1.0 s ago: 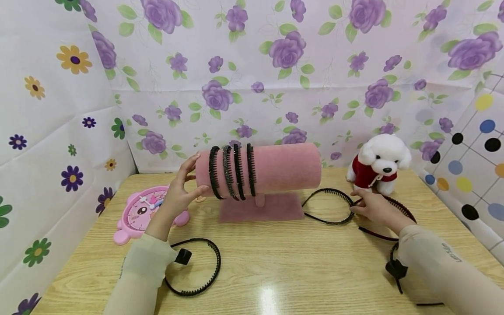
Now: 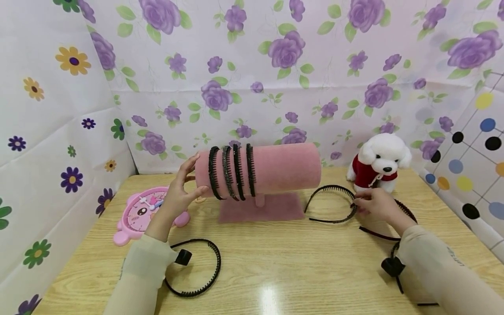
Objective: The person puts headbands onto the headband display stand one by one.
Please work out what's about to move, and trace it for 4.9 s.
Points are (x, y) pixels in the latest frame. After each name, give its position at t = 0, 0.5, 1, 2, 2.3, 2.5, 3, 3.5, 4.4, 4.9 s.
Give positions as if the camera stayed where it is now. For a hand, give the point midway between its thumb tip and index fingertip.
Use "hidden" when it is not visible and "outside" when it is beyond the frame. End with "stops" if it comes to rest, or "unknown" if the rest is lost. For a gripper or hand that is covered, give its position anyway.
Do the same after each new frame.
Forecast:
black toothed headband: (348, 192) (350, 187) (352, 178) (343, 152) (332, 150) (327, 151) (319, 154) (317, 157) (309, 161) (309, 162)
right hand: (348, 199) (349, 192) (352, 185) (338, 157) (328, 154) (322, 154) (314, 157) (311, 158) (304, 157) (299, 163)

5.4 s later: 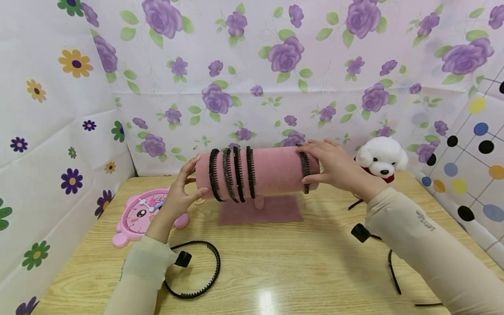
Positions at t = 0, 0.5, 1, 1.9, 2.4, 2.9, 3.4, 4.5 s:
black toothed headband: (305, 164) (297, 166) (289, 166) (276, 166) (270, 166) (266, 166) stops
right hand: (295, 165) (286, 166) (281, 166) (269, 163) (261, 163) (258, 163) (257, 159) (229, 202)

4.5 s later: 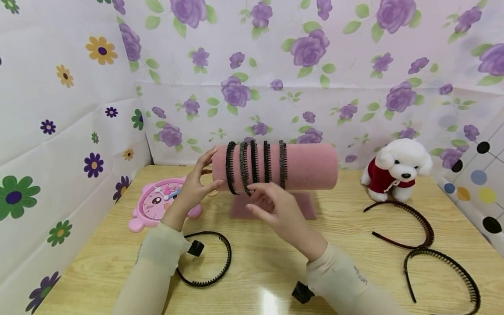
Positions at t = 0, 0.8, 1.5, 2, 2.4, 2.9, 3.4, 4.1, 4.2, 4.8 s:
thick black toothed headband: (229, 257) (229, 257) (229, 257) (232, 254) (238, 253) (242, 252) (249, 248) (266, 239) (271, 238) (314, 229)
right hand: (245, 196) (223, 229) (224, 243) (227, 242) (233, 241) (235, 238) (239, 232) (253, 220) (256, 218) (291, 211)

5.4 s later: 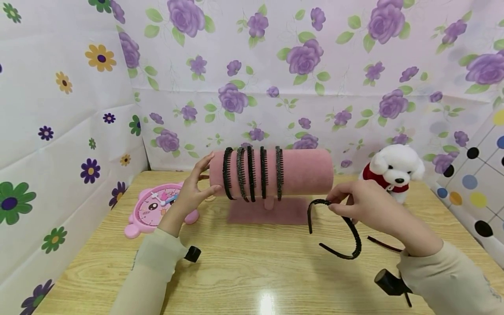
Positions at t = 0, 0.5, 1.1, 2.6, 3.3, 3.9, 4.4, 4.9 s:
thick black toothed headband: (350, 223) (372, 208) (365, 177) (327, 167) (321, 169) (319, 168) (314, 168) (307, 169)
right hand: (323, 204) (344, 190) (343, 164) (314, 151) (308, 151) (310, 167) (306, 166) (299, 164)

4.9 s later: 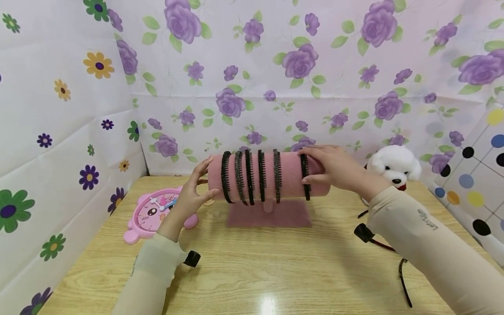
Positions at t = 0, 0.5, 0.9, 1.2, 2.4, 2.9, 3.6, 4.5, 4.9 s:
thick black toothed headband: (305, 171) (299, 170) (294, 170) (291, 170) stops
right hand: (297, 167) (290, 165) (286, 165) (282, 165) (299, 164) (329, 176) (375, 185) (404, 201) (410, 212)

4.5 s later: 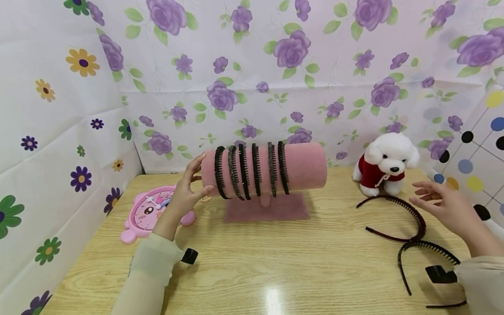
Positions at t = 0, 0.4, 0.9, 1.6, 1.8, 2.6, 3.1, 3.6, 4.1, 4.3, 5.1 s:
dark red toothed headband: (419, 217) (419, 217) (419, 217) (419, 217) (419, 217) (418, 212) (416, 206) (411, 200) (401, 181) (397, 173) (353, 149)
right hand: (401, 190) (408, 201) (409, 209) (412, 215) (412, 214) (407, 209) (401, 201) (398, 195) (389, 178) (384, 171) (340, 149)

